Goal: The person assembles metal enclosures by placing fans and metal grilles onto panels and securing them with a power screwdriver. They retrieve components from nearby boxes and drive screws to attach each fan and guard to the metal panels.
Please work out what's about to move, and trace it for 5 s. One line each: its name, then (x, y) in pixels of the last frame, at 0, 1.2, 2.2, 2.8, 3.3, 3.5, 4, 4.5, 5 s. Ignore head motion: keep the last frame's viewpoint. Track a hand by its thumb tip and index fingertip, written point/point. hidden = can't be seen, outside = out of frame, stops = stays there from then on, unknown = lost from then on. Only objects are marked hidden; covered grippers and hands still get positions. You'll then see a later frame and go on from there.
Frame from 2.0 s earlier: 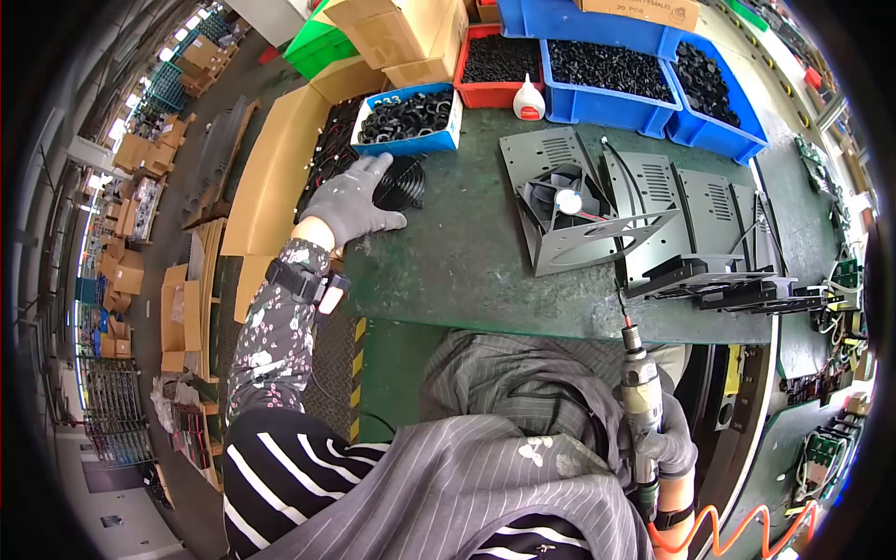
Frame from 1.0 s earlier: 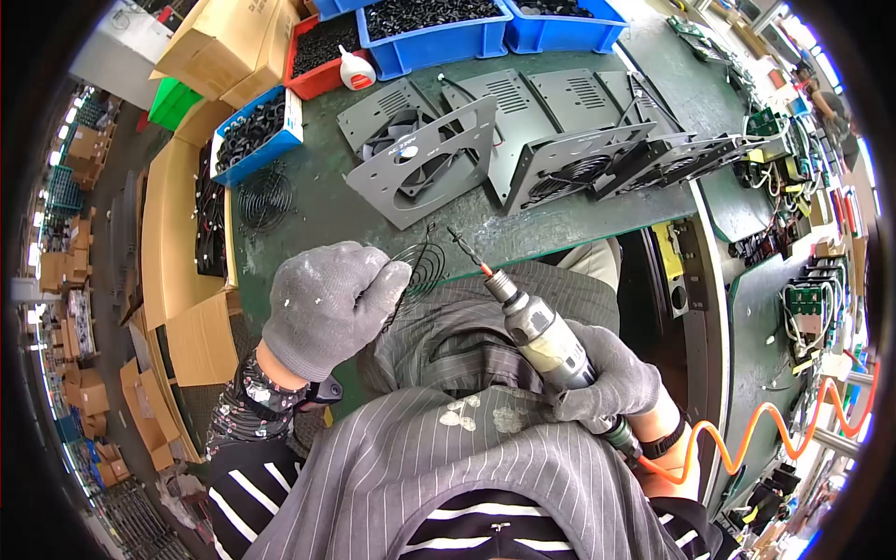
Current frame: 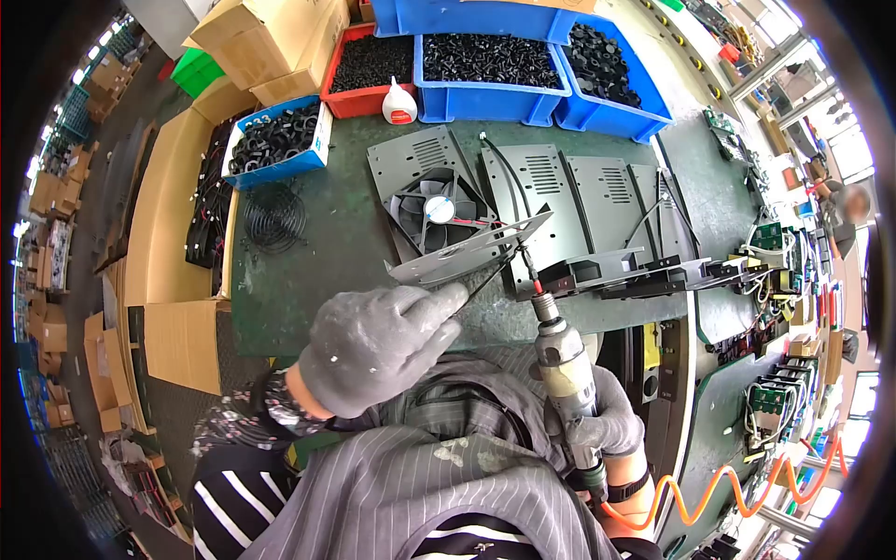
pneumatic power screwdriver: (566, 371) (572, 379) (565, 387) (532, 376) (461, 425) (492, 424) (508, 406) (497, 436) (510, 437)
bent gray metal enclosure panel: (456, 235) (476, 261) (470, 270) (468, 241) (462, 241) stops
black square cooling fan: (440, 209) (476, 257) (464, 261) (456, 258) (447, 261) hidden hidden hidden hidden
left hand: (444, 322)/(454, 298) (467, 217)/(439, 235) (451, 232)/(457, 235) (406, 235)/(420, 230) (409, 248)/(427, 236) (389, 252)/(408, 234) (361, 292)/(377, 277) (395, 312)/(422, 327) (427, 317)/(438, 328)
right hand: (571, 438)/(545, 379) (574, 441)/(549, 392) (563, 456)/(542, 399) (523, 410)/(510, 381) (466, 487)/(456, 426) (488, 482)/(477, 424) (496, 448)/(501, 416) (492, 500)/(474, 431) (511, 497)/(483, 449)

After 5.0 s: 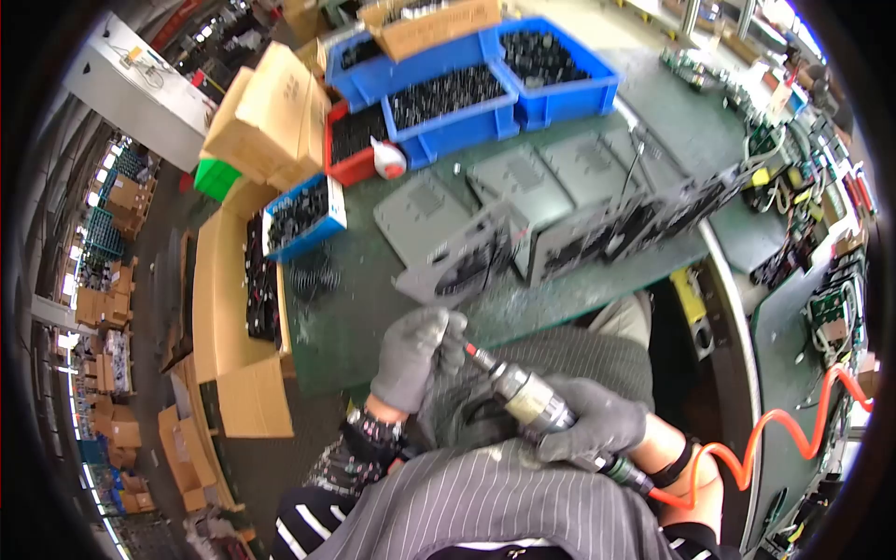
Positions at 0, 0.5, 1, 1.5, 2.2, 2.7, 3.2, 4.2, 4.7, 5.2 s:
pneumatic power screwdriver: (533, 400) (528, 308) (430, 257) (464, 285) (524, 388) (518, 386) (502, 378) (569, 365) (563, 364) (558, 364)
bent gray metal enclosure panel: (454, 252) (454, 252) (411, 250) (422, 255) (449, 233) (450, 232) (451, 224) (451, 248) stops
left hand: (442, 315)/(459, 326) (479, 349)/(453, 294) (473, 316)/(459, 298) (462, 309)/(416, 260) (463, 291)/(419, 258) (463, 293)/(421, 259) (456, 288)/(423, 263) (432, 114)/(424, 99) (413, 82)/(424, 83) (385, 94)/(403, 86)
right hand: (542, 458)/(515, 420) (541, 412)/(507, 325) (419, 326)/(426, 241) (456, 377)/(443, 280) (528, 442)/(510, 388) (518, 444)/(504, 389) (504, 426)/(486, 398) (571, 407)/(548, 376) (560, 398)/(550, 374) (551, 400)/(548, 376)

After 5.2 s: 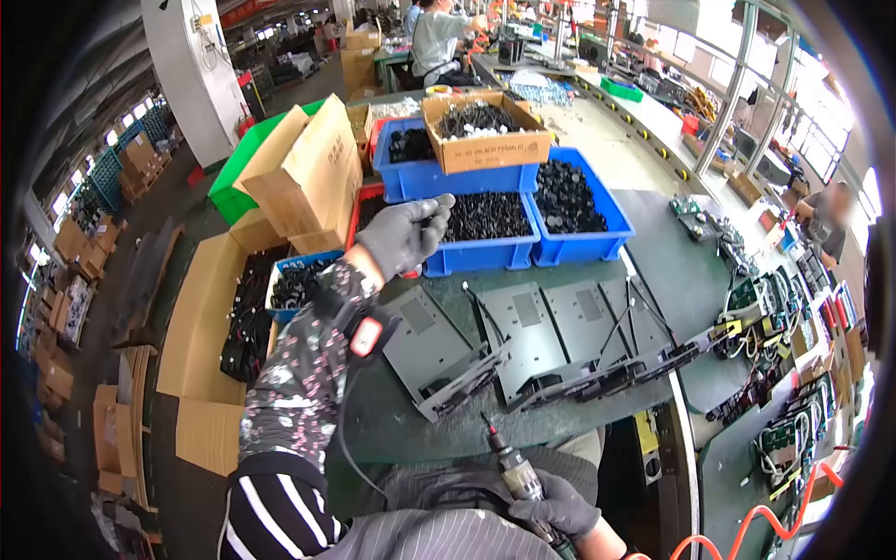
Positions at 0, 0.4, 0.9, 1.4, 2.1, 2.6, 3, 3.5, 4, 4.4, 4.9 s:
pneumatic power screwdriver: (522, 480) (522, 485) (487, 497) (508, 497) (500, 488) (484, 481) (495, 494) (475, 500) (494, 507) (543, 479) (532, 458)
left hand: (429, 204)/(447, 201) (368, 370)/(386, 364) (412, 419)/(426, 427) (419, 431)/(414, 409) (435, 419)/(429, 402) (430, 413)/(429, 397) (362, 375)/(370, 361) (402, 416)/(424, 429) (428, 427)/(442, 435) (420, 446)/(429, 453) (435, 381)/(453, 354)
right hand: (512, 509)/(510, 488) (514, 511)/(505, 487) (490, 540)/(474, 502) (506, 536)/(495, 503) (495, 523)/(487, 484) (475, 509)/(467, 482) (490, 530)/(483, 493) (475, 542)/(465, 505) (497, 543)/(477, 517) (537, 511)/(526, 483) (530, 484)/(512, 460)

